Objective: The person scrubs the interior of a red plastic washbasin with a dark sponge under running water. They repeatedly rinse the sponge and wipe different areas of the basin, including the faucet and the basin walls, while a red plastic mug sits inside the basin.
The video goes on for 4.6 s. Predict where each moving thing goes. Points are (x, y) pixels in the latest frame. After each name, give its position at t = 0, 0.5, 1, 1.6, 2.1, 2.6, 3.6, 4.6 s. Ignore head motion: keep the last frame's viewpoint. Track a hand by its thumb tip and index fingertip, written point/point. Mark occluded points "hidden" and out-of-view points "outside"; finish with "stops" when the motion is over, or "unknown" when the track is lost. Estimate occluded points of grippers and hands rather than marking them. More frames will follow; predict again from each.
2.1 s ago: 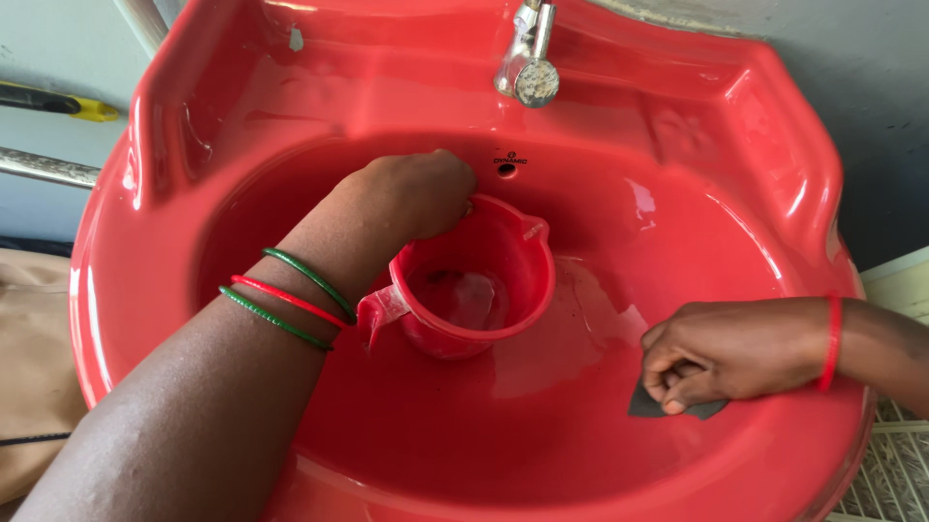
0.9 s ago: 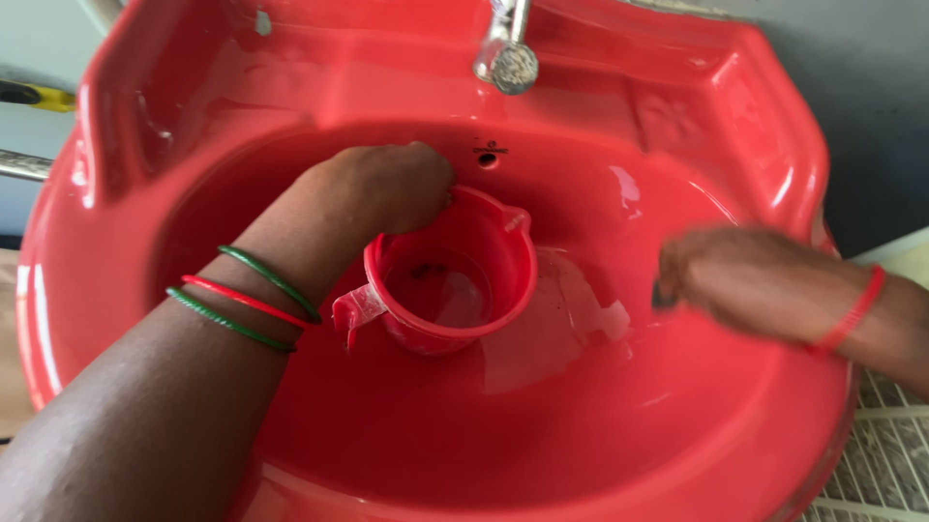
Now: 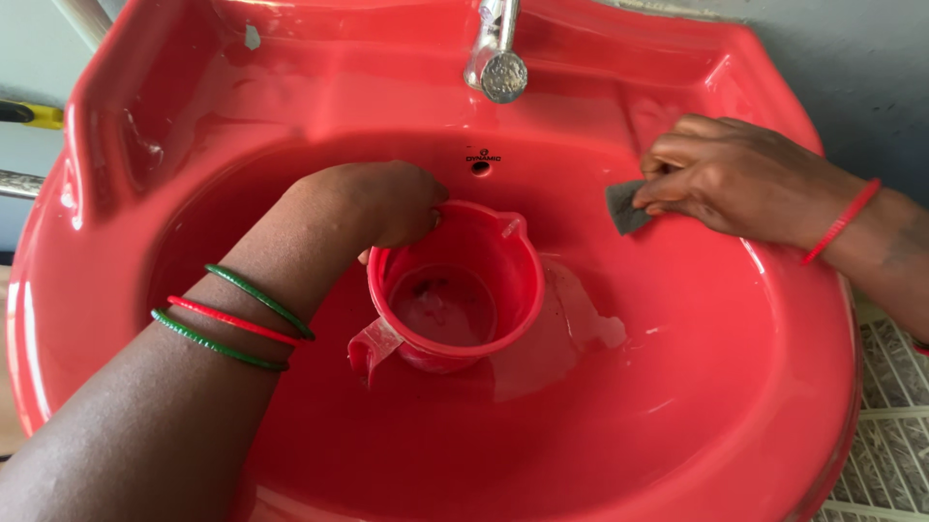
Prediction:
dark scrub sponge: (627, 207) (565, 177) (493, 172) (508, 167) (449, 181) (472, 160) (644, 268) (530, 186)
left hand: (429, 218)/(439, 217) (429, 224)/(436, 224) (415, 232)/(433, 226) (456, 214)/(461, 212) (456, 140)/(444, 123) (439, 170)/(431, 177) (453, 211)/(455, 211) (445, 215)/(454, 214)
right hand: (652, 205)/(627, 205) (598, 189)/(579, 172) (538, 185)/(520, 168) (549, 181)/(526, 164) (497, 170)/(482, 168) (522, 166)/(502, 156) (669, 272)/(643, 271) (576, 195)/(547, 194)

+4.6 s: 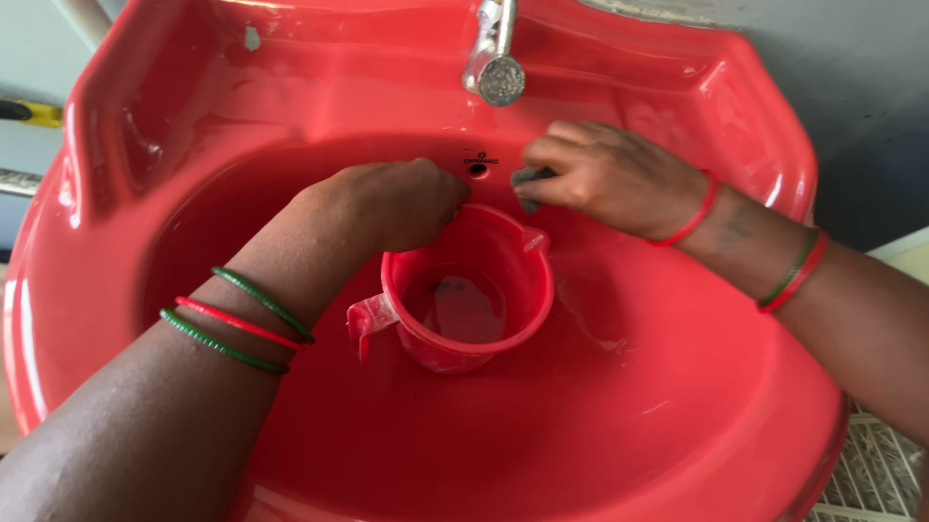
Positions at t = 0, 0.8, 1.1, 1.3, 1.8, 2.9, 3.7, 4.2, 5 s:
dark scrub sponge: (530, 186) (559, 167) (491, 123) (541, 94) (532, 99) (454, 176) (540, 439) (636, 298) (633, 254)
left hand: (446, 214)/(454, 213) (464, 228)/(454, 228) (464, 220)/(455, 223) (456, 215)/(454, 216) (456, 206)/(457, 208) (454, 238)/(453, 219) (449, 229)/(447, 222) (451, 231)/(447, 225) (472, 201)/(479, 196)
right hand: (576, 195)/(547, 194) (605, 168)/(561, 170) (552, 133)/(517, 116) (568, 95)/(550, 91) (569, 101)/(543, 95) (500, 185)/(493, 182) (581, 446)/(574, 432) (667, 304)/(626, 304) (651, 280)/(631, 277)

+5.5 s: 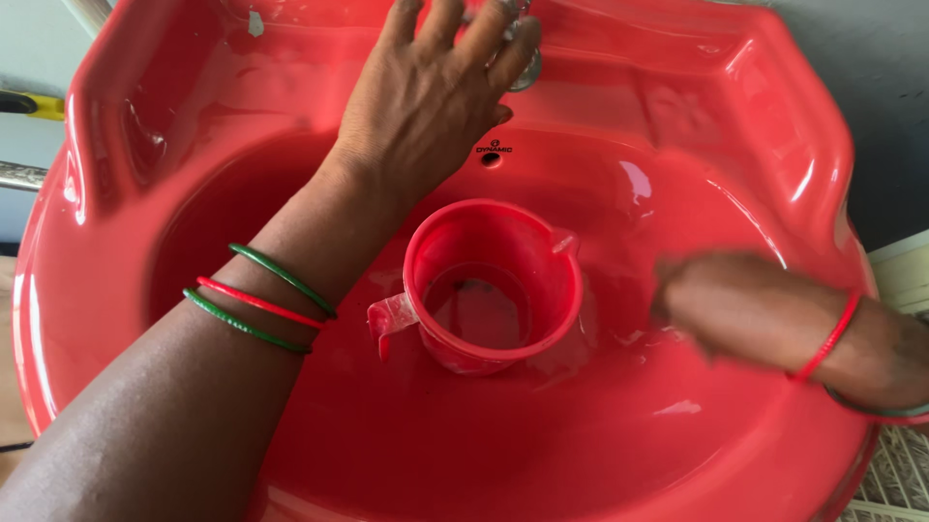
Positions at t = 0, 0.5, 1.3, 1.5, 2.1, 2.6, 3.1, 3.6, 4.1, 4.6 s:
dark scrub sponge: (660, 300) (643, 278) (649, 237) (650, 218) (595, 196) (525, 175) (603, 431) (585, 205) (676, 303) (551, 94)
left hand: (488, 100)/(515, 16) (449, 72)/(465, 44) (445, 76)/(461, 47) (440, 80)/(460, 47) (442, 77)/(459, 45) (446, 81)/(468, 47) (435, 86)/(468, 44) (438, 87)/(465, 51) (438, 90)/(466, 53) (433, 93)/(469, 49)
right hand: (679, 331)/(669, 325) (664, 308)/(640, 297) (660, 264)/(641, 267) (687, 230)/(668, 230) (632, 215)/(615, 214) (577, 186)/(564, 186) (634, 431)/(624, 417) (628, 225)/(606, 220) (679, 309)/(660, 312) (563, 101)/(563, 85)

